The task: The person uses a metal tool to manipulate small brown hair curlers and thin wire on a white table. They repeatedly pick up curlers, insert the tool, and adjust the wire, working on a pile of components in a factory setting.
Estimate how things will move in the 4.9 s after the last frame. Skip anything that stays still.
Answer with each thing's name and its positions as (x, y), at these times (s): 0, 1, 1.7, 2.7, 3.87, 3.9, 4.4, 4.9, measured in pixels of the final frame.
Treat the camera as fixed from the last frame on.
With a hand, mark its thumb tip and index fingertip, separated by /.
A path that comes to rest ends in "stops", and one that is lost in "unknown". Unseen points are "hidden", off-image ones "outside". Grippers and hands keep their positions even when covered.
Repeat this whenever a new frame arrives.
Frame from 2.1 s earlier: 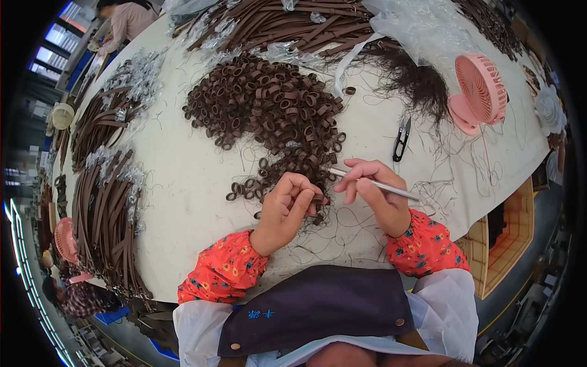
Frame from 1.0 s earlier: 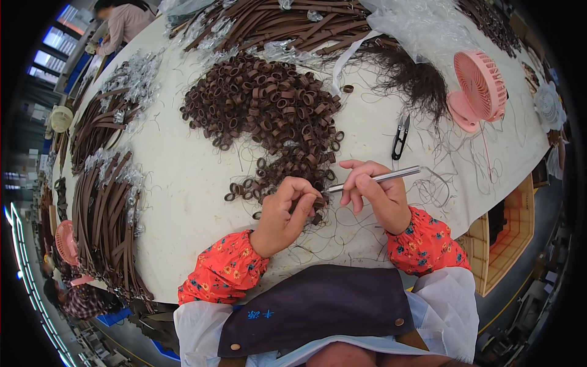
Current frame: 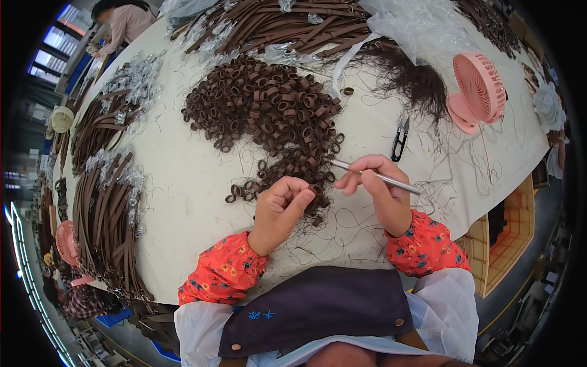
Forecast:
silver pen-shaped metal tool with cord: (374, 176) (370, 194) (368, 199) (380, 186) (353, 193) (352, 193) (369, 187) (375, 184)
small brown loop: hidden hidden hidden (319, 205) (331, 199) (331, 200) (318, 199) (320, 201)
left hand: (309, 192)/(309, 192) (310, 193)/(311, 194) (310, 192)/(311, 194) (319, 212)/(317, 200) (319, 203)/(320, 195) (319, 201)/(320, 194) (309, 194)/(312, 191) (310, 195)/(313, 192)
right hand: (368, 173)/(353, 170) (360, 194)/(348, 197) (354, 200)/(345, 202) (368, 185)/(356, 184) (339, 201)/(340, 189) (338, 202)/(339, 190) (358, 187)/(347, 174) (364, 187)/(350, 193)

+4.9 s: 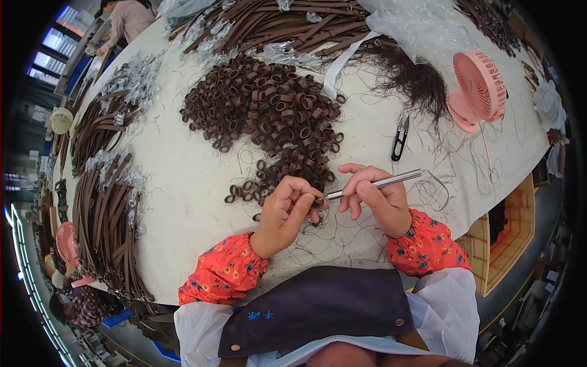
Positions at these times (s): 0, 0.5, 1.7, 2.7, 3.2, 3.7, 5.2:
silver pen-shaped metal tool with cord: (374, 184) (370, 185) (370, 187) (369, 187) (363, 187) (359, 178) (373, 188)
small brown loop: (319, 201) (319, 201) (316, 202) (315, 200) (315, 199) (331, 185) (308, 186)
right hand: (364, 187)/(349, 193) (348, 196)/(344, 186) (360, 189)/(344, 192) (360, 187)/(343, 190) (341, 197)/(341, 180) (339, 194)/(340, 165) (366, 188)/(348, 188)

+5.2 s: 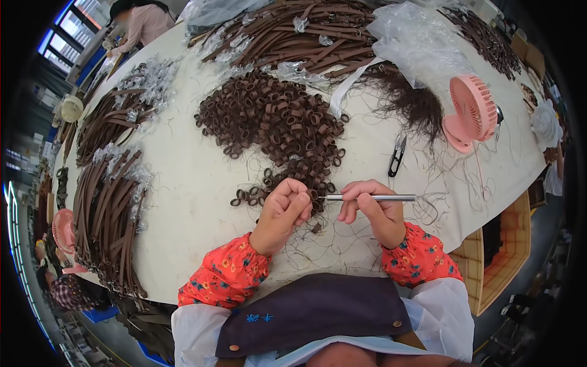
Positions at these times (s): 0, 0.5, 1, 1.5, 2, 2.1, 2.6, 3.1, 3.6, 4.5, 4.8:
silver pen-shaped metal tool with cord: (370, 197) (368, 196) (361, 206) (378, 189) (376, 190) (376, 190) (356, 210) (365, 194) (359, 197) (352, 207) (382, 191)
small brown loop: hidden hidden hidden hidden (309, 213) (310, 212) (329, 219) (337, 197) (334, 202) (329, 208) (324, 208)
left hand: (305, 194)/(306, 195) (306, 194)/(307, 196) (309, 197)/(310, 198) (292, 197)/(292, 189) (301, 218)/(311, 208) (301, 216)/(311, 206) (332, 228)/(325, 218) (329, 205)/(328, 196) (324, 205)/(327, 199) (320, 205)/(322, 202) (314, 203)/(317, 201)
right hand: (364, 197)/(347, 196) (361, 196)/(344, 197) (349, 208)/(338, 204) (369, 187)/(355, 187) (366, 188)/(353, 187) (366, 188)/(353, 187) (340, 223)/(338, 208) (349, 200)/(346, 185) (344, 202)/(344, 189) (338, 210)/(336, 195) (372, 189)/(356, 195)

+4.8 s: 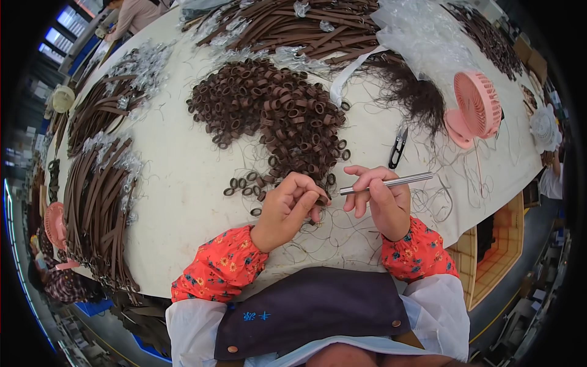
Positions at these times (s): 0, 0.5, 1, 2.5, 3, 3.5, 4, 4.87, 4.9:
silver pen-shaped metal tool with cord: (385, 183) (376, 187) (376, 188) (374, 189) (369, 188) (331, 200) (341, 183) (337, 185) (335, 184)
left hand: (312, 193)/(316, 191) (313, 195)/(316, 192) (313, 195)/(316, 191) (311, 192)/(314, 190) (307, 192)/(310, 190) (293, 180)/(289, 173) (305, 197)/(307, 184) (291, 183)/(292, 181) (289, 183)/(289, 181)
right hand: (375, 181)/(357, 187) (364, 187)/(347, 193) (365, 190)/(348, 192) (360, 192)/(346, 194) (354, 192)/(340, 192) (317, 208)/(323, 193) (323, 193)/(324, 168) (318, 194)/(316, 173) (317, 193)/(316, 174)

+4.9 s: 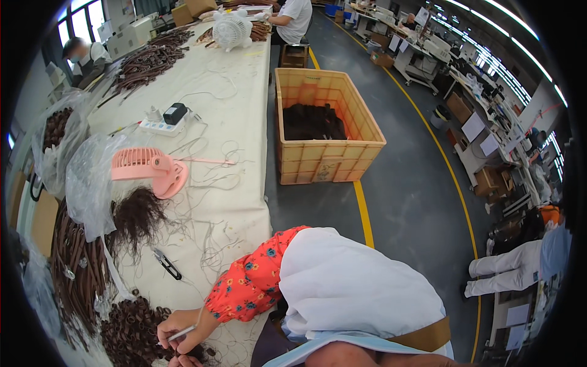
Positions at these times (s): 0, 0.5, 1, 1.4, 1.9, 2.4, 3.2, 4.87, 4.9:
silver pen-shaped metal tool with cord: (181, 333) (167, 312) (175, 320) (179, 325) (171, 312) (182, 330) (183, 327) (173, 319) (173, 319)
right hand: (183, 350)/(171, 345) (164, 321)/(167, 329) (172, 329)/(178, 335) (179, 335)/(179, 339) (169, 321)/(171, 328) (184, 341)/(177, 340) (188, 340)/(175, 339) (171, 328)/(174, 334) (171, 328)/(175, 334)

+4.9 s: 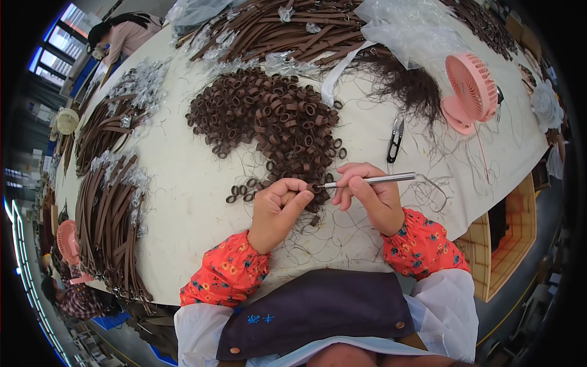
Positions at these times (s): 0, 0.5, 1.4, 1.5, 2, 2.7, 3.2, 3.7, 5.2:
silver pen-shaped metal tool with cord: (370, 181) (378, 172) (347, 193) (347, 198) (350, 198) (369, 182) (367, 183) stops
left hand: (308, 194)/(309, 191) (261, 180)/(265, 172) (313, 199)/(316, 198) (313, 200)/(320, 198) (314, 202)/(315, 198) (306, 196)/(309, 195) (306, 197)/(310, 195) (306, 197)/(309, 195) (304, 191)/(307, 192)
right hand: (356, 181)/(342, 184) (365, 169)/(351, 172) (331, 200)/(328, 188) (332, 199)/(328, 190) (333, 204)/(333, 193) (359, 182)/(343, 190) (354, 185)/(341, 192) (356, 186)/(342, 193) (351, 186)/(340, 181)

